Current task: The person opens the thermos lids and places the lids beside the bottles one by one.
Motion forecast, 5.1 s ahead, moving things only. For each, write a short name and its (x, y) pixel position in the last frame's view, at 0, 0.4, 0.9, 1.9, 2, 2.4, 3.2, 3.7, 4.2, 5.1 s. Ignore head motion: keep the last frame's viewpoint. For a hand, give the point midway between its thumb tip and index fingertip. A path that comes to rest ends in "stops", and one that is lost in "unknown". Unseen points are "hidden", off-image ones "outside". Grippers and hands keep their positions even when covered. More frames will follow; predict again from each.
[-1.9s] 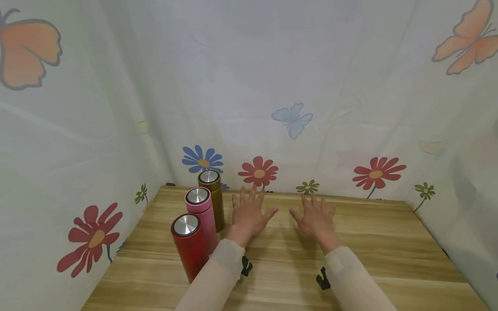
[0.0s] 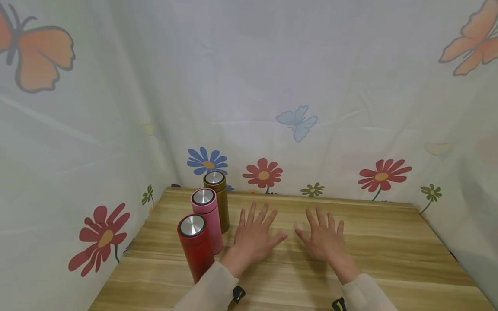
left hand: (276, 220) (277, 223) (277, 234) (261, 250) (260, 252) (254, 260) (233, 271) (216, 274) (195, 269) (190, 247)
right hand: (296, 218) (294, 220) (291, 226) (282, 241) (280, 242) (271, 249) (247, 259) (238, 261) (230, 257) (216, 254)

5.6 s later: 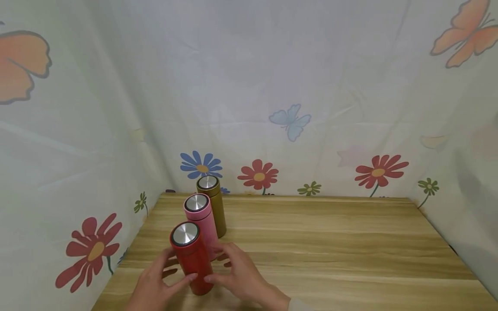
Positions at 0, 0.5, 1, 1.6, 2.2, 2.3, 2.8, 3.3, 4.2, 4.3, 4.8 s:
red thermos: (192, 257) (192, 258) (192, 258) (195, 259) (207, 256) (209, 256) (222, 251) (236, 245) (257, 238) (260, 238) (272, 237)
left hand: (189, 252) (190, 253) (190, 253) (193, 254) (205, 251) (207, 250) (219, 248) (231, 242) (252, 234) (255, 234) (265, 232)
right hand: (204, 256) (198, 256) (197, 256) (200, 255) (211, 253) (213, 252) (224, 250) (236, 245) (258, 239) (260, 239) (271, 238)

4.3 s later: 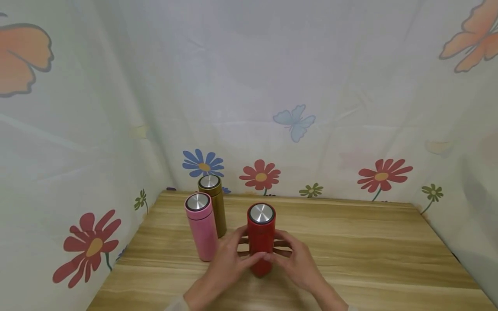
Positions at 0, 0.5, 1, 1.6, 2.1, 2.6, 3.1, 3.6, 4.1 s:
red thermos: (261, 240) (273, 239) (282, 240) (287, 241) stops
left hand: (256, 235) (266, 234) (276, 235) (281, 235) (280, 234) (280, 235) (282, 236) stops
right hand: (261, 240) (272, 240) (281, 241) (286, 242) stops

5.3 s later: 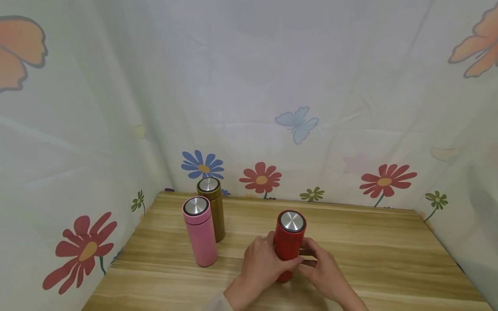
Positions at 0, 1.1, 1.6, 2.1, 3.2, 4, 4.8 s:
right hand: (285, 249) (289, 239) (290, 227) (284, 223) (274, 223) stops

